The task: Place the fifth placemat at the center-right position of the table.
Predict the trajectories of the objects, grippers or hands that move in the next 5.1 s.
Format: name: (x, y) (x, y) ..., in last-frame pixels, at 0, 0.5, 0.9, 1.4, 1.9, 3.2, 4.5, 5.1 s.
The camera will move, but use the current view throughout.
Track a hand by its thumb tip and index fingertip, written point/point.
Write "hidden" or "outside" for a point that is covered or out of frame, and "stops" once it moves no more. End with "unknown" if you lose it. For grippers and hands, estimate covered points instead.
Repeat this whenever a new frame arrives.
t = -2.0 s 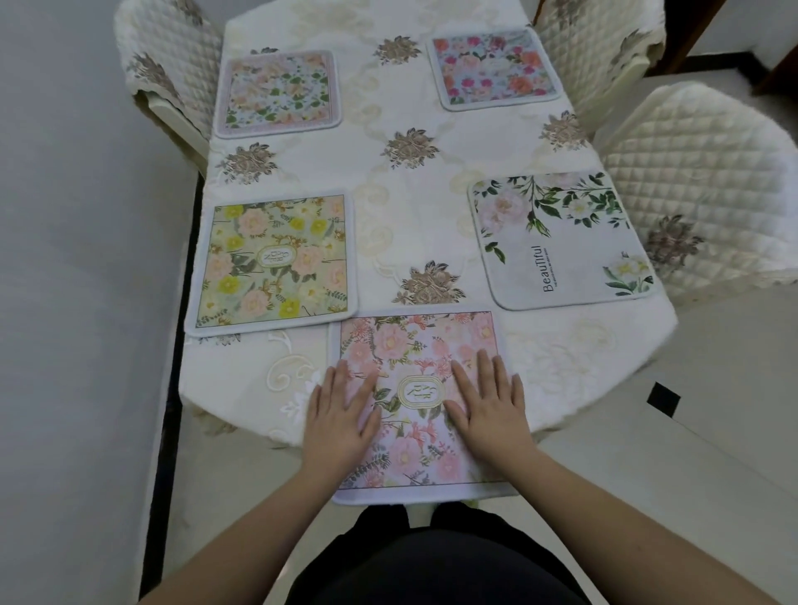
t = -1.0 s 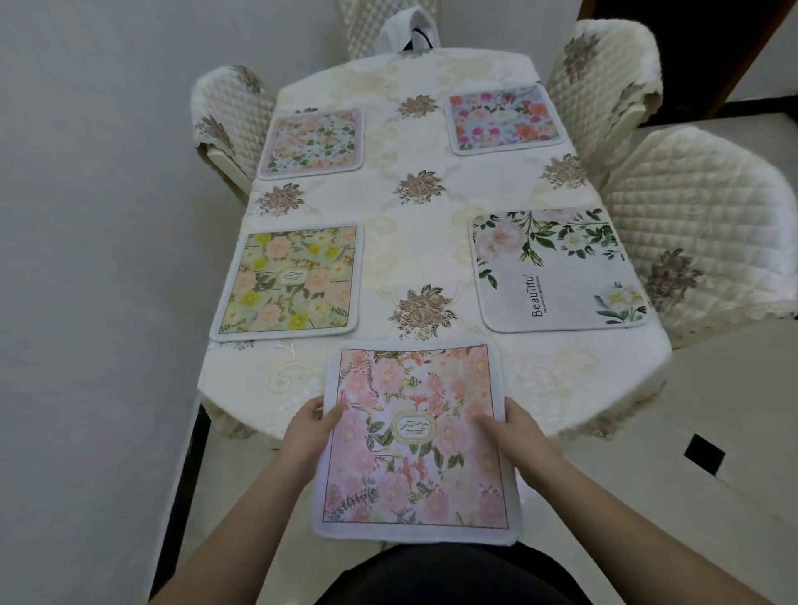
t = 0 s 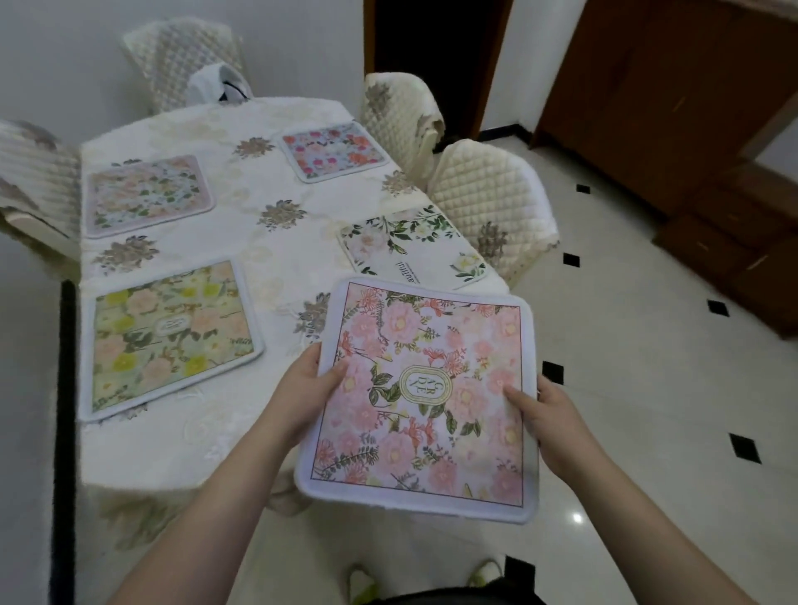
pink floral placemat: (425, 387) (592, 401) (714, 425) (728, 353) (700, 277) (627, 155) (531, 88) (470, 61)
left hand: (346, 359)/(348, 350) (515, 355)/(515, 347) (634, 375)/(630, 361) (670, 317)/(643, 308) (635, 242)/(636, 238) (580, 147)/(574, 145) (502, 84)/(496, 84) (442, 58)/(438, 56)
right hand: (507, 387)/(500, 373) (686, 425)/(675, 412) outside outside (784, 294)/(778, 289) (673, 150)/(669, 144) (553, 81)/(549, 77) (492, 53)/(488, 51)

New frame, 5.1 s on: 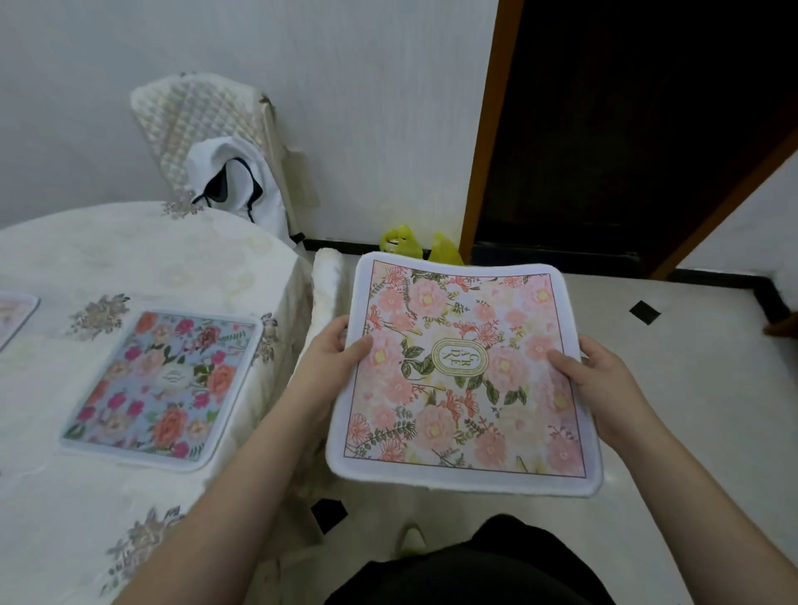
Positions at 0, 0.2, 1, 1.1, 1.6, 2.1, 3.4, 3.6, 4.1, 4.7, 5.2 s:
pink floral placemat: (459, 359) (468, 318) (434, 204) (419, 195) (372, 163) (366, 124) (230, 148) (219, 159) (185, 181) (149, 225) (136, 249)
left hand: (370, 337)/(372, 324) (387, 300)/(386, 289) (370, 207)/(367, 199) (356, 201)/(353, 193) (313, 176)/(310, 167) (317, 133)/(312, 127) (190, 173)/(182, 173) (180, 183)/(173, 184) (149, 205)/(145, 213) (109, 267)/(109, 270) (95, 297)/(92, 306)
right hand: (551, 349)/(543, 338) (551, 305)/(545, 295) (488, 177)/(482, 171) (471, 168)/(466, 163) (416, 133)/(412, 131) (400, 102)/(395, 103) (251, 116)/(246, 118) (236, 127)/(230, 131) (201, 153)/(194, 159) (164, 188)/(156, 193) (154, 205)/(150, 211)

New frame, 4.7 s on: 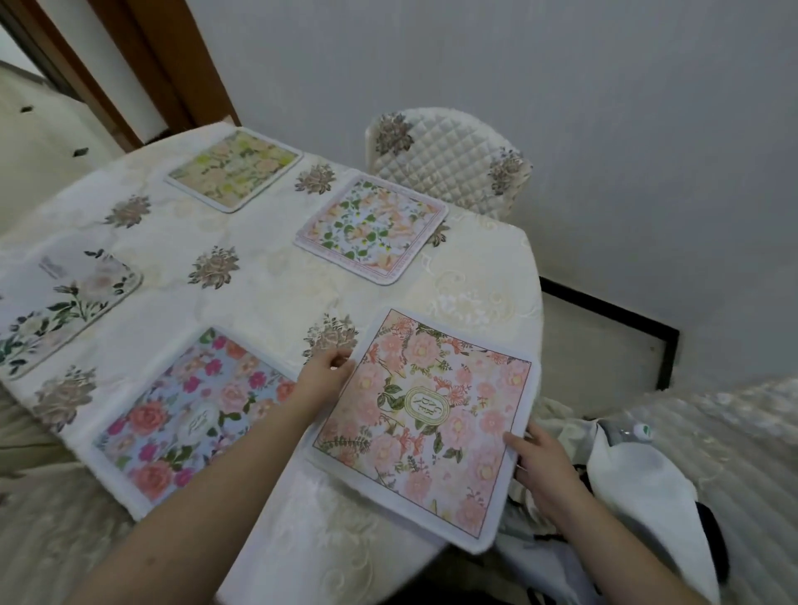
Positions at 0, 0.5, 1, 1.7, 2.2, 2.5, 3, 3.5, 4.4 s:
pink floral placemat: (425, 405) (417, 378) stops
left hand: (352, 360)/(356, 358) (354, 338)/(351, 334) (355, 340)/(352, 335) (355, 339)/(353, 333) (406, 387)/(401, 361) (452, 429)/(433, 405) (461, 437)/(436, 408) (418, 437)/(388, 402) (370, 385)/(351, 368)
right hand: (506, 432)/(500, 417) (494, 406)/(485, 399) (502, 407)/(498, 400) (501, 405)/(505, 399) (489, 390)/(485, 386) (452, 388)/(446, 377) (448, 400)/(442, 374) (480, 359)/(477, 335) (386, 368)/(374, 347)

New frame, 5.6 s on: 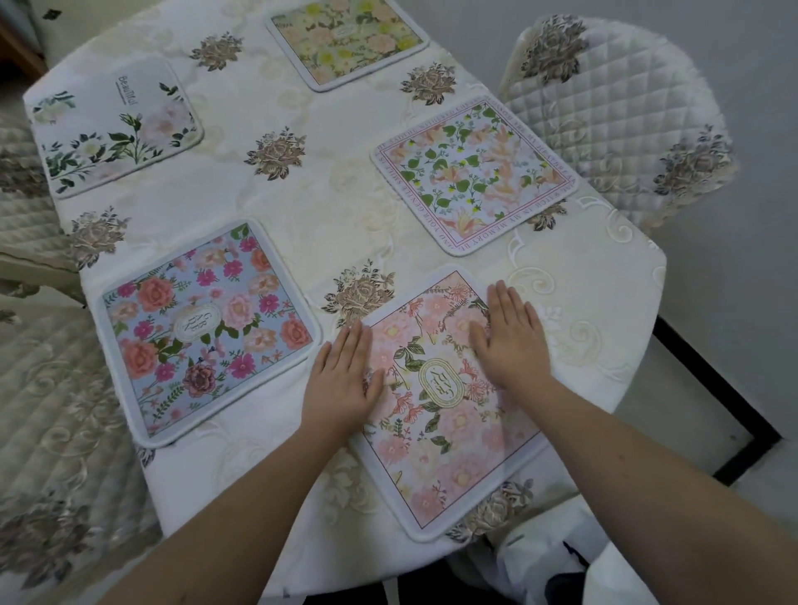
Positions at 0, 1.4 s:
left hand: (378, 368)/(364, 328) (346, 384)/(347, 341)
right hand: (477, 321)/(496, 287) (440, 426)/(464, 388)

